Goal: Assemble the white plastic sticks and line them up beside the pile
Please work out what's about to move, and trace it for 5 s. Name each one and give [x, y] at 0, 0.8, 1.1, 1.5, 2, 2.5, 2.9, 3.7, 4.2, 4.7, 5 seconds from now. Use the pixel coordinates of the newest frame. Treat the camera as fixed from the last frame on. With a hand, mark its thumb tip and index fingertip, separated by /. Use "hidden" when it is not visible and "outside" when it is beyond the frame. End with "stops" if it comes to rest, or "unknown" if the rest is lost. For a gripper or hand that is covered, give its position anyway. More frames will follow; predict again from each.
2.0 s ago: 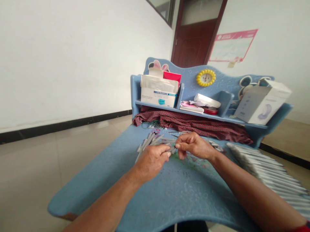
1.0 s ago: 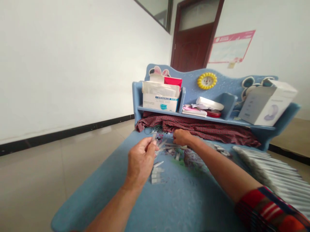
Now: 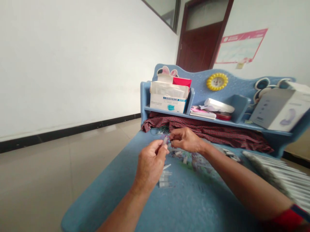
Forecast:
translucent white plastic stick: [165, 141] [181, 150] [182, 151] [182, 154] [182, 154] [184, 156] stops
left hand: [166, 146]/[169, 147] [179, 155]/[180, 152] [180, 158]/[183, 156] [182, 160]/[185, 162] [182, 160]/[184, 168] [184, 163]/[185, 173] [184, 161]/[184, 173] [184, 161]/[183, 174] [185, 163]/[184, 169] stops
right hand: [173, 144]/[170, 144] [188, 152]/[186, 152] [189, 151]/[185, 154] [188, 153]/[187, 159] [190, 155]/[186, 159] [193, 158]/[190, 160] [191, 158]/[192, 156] [190, 159]/[190, 160] [189, 160]/[190, 160] [187, 155]/[194, 163] [186, 157]/[193, 163]

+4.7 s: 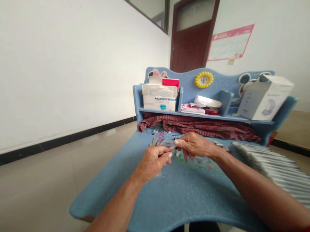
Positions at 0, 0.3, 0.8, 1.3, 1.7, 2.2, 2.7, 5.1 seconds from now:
translucent white plastic stick: [172, 148] [172, 149] [174, 151] [181, 162] [180, 172] [179, 173] [176, 177] [255, 142]
left hand: [173, 155]/[173, 160] [172, 155]/[173, 160] [173, 156]/[176, 155] [177, 164]/[178, 154] [156, 178]/[159, 174] [156, 179]/[158, 181] [157, 185]/[159, 187] unknown
right hand: [173, 147]/[181, 154] [172, 149]/[180, 155] [172, 147]/[183, 157] [187, 165]/[194, 167] [196, 169]/[206, 175] [194, 170]/[203, 176] [194, 176]/[201, 180] [276, 148]/[271, 150]

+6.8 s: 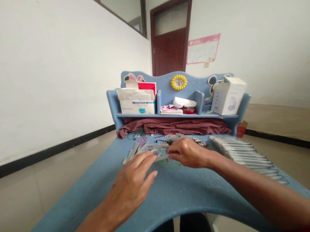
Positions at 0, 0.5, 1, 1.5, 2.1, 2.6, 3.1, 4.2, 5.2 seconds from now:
translucent white plastic stick: [162, 157] [157, 145] [150, 147] [152, 149] [155, 152] [148, 140] [134, 133] [141, 139] [145, 143]
left hand: [155, 173]/[158, 161] [156, 146]/[159, 147] [149, 149]/[151, 151] [151, 151]/[154, 152] [152, 156]/[156, 158] [148, 145]/[150, 144] [136, 136]/[137, 136] [142, 143]/[143, 144] [147, 146]/[147, 149]
right hand: [171, 156]/[172, 159] [182, 148]/[182, 148] [184, 149]/[183, 150] [186, 150]/[188, 153] [183, 146]/[187, 150] [163, 145]/[156, 141] [160, 151]/[158, 155] [151, 136]/[153, 139] [149, 139]/[152, 141]

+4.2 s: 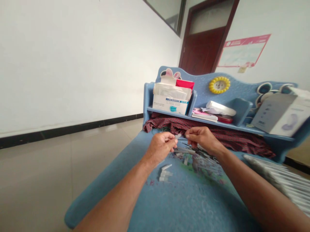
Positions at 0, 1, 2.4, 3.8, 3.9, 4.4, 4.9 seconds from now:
translucent white plastic stick: [176, 137] [181, 142] [181, 149] [152, 123] [152, 123] [160, 126] [193, 149]
left hand: [177, 141]/[178, 143] [182, 147]/[182, 149] [182, 150]/[181, 156] [154, 124]/[157, 128] [154, 124]/[157, 128] [161, 128]/[163, 132] [193, 153]/[193, 160]
right hand: [185, 137]/[185, 139] [188, 139]/[188, 142] [186, 146]/[188, 147] [160, 136]/[159, 137] [158, 136]/[157, 138] [164, 133]/[163, 134] [206, 147]/[203, 146]

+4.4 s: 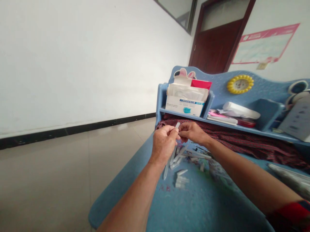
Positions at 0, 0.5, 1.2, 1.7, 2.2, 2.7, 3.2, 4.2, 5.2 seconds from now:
translucent white plastic stick: [176, 128] [215, 155] [217, 158] [218, 160] [219, 165] [219, 164] [216, 162] stops
left hand: [179, 130]/[180, 133] [215, 158]/[214, 166] [219, 162]/[216, 168] [220, 165]/[216, 174] [218, 169]/[214, 174] [215, 167]/[212, 172] [213, 165]/[211, 171] [213, 167]/[208, 175] [212, 166]/[212, 170]
right hand: [179, 134]/[178, 135] [231, 154]/[226, 151] [230, 158]/[225, 156] [229, 162]/[225, 160] [226, 164]/[229, 176] [227, 161]/[228, 172] [223, 163]/[223, 169] [221, 164]/[228, 176] [220, 161]/[225, 172]

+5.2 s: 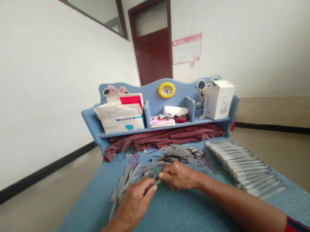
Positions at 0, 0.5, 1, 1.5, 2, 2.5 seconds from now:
translucent white plastic stick: [157, 182] [157, 183] [158, 186] [158, 191] [154, 190] [154, 209]
left hand: [155, 187]/[157, 190] [156, 187]/[158, 188] [156, 190]/[158, 192] [156, 193]/[156, 199] [147, 185]/[145, 172] outside
right hand: [159, 178]/[167, 186] [159, 179]/[167, 186] [158, 181]/[167, 190] [158, 191]/[167, 193] [161, 190]/[170, 192] [168, 201]/[177, 199]

